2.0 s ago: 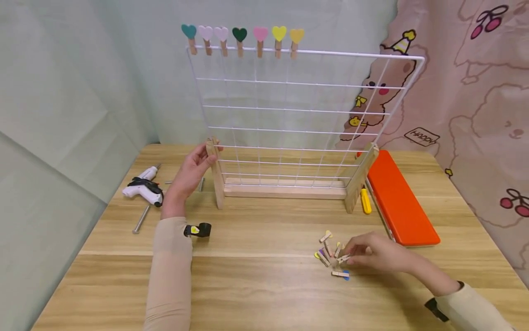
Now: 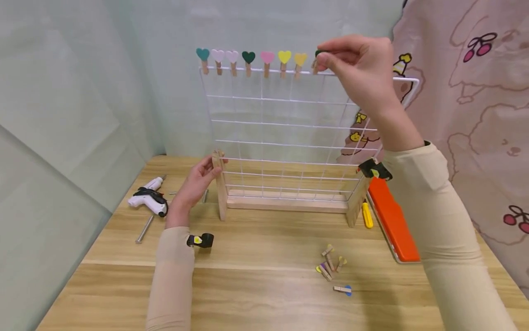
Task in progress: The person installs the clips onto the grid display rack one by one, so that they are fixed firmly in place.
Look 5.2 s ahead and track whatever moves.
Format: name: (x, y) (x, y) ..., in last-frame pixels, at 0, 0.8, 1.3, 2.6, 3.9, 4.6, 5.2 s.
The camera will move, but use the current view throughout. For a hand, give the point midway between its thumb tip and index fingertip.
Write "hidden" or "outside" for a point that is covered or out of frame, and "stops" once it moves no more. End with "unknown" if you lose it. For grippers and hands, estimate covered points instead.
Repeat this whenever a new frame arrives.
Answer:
pale yellow heart clip: (341, 263) (341, 263) (341, 263) (340, 262) (346, 224) (352, 104) (337, 61)
right hand: (311, 51) (304, 57) (307, 52) (336, 265) (340, 227) (348, 101) (334, 53)

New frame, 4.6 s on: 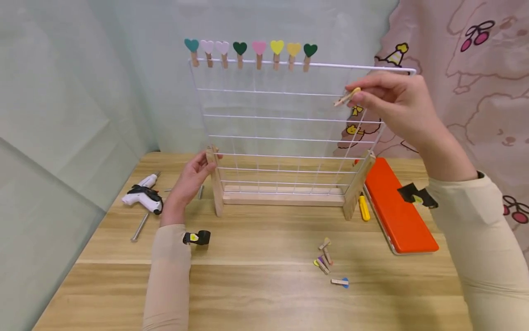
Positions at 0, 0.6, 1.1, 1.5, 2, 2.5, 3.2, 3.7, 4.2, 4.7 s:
pale yellow heart clip: (348, 97) (332, 52) (326, 60) stops
blue heart clip: (341, 282) (341, 282) (341, 282) (341, 282) (341, 282) (341, 282) (341, 282) (338, 280) (334, 267) (337, 173)
right hand: (344, 93) (329, 43) (322, 47) (317, 47) (331, 77) (318, 242) (336, 290) (335, 282) (329, 267) (337, 174)

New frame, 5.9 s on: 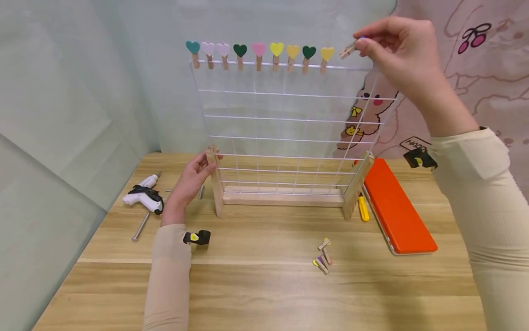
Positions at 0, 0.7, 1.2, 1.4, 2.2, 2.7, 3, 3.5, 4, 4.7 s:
blue heart clip: (350, 49) (341, 64) (343, 59) stops
orange heart clip: (326, 257) (326, 257) (326, 257) (326, 257) (326, 257) (326, 257) (324, 254) (325, 255) (325, 255) (335, 217)
right hand: (349, 40) (333, 56) (332, 54) (334, 51) (318, 184) (319, 262) (315, 262) (318, 262) (322, 266) (332, 219)

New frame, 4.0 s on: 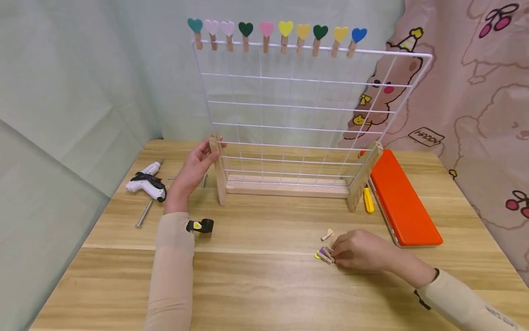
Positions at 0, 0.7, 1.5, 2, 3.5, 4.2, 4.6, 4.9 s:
orange heart clip: (330, 250) (342, 211) (396, 26) (380, 39) (374, 43) stops
right hand: (326, 260) (338, 213) (398, 18) (379, 28) (357, 87) (322, 236) stops

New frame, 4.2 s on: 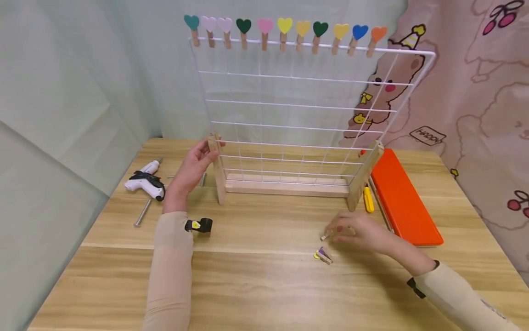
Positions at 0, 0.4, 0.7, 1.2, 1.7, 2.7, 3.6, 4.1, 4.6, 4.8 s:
pale yellow heart clip: (326, 235) (328, 236) (328, 236) (332, 219) (363, 145) (418, 32) (394, 42) stops
right hand: (322, 236) (320, 239) (321, 239) (327, 222) (359, 148) (416, 25) (386, 33) (400, 26) (349, 156) (325, 212)

